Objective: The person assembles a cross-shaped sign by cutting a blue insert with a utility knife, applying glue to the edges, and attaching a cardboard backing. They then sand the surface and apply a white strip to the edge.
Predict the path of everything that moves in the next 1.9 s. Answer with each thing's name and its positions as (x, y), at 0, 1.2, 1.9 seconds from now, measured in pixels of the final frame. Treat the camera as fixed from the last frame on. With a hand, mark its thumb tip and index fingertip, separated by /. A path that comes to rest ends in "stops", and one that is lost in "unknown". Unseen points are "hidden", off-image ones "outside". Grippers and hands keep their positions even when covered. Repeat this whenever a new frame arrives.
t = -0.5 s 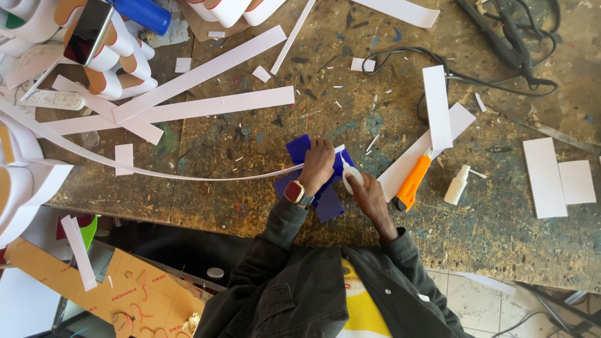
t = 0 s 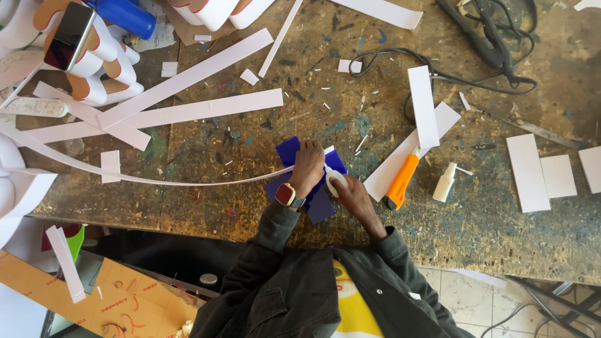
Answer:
white glue bottle with pointed tip: (335, 181) (370, 118) (368, 117)
small cream spray bottle: (444, 184) (444, 184) (417, 169)
right hand: (327, 178)/(330, 187) (364, 127)/(377, 119) (422, 170)/(411, 171)

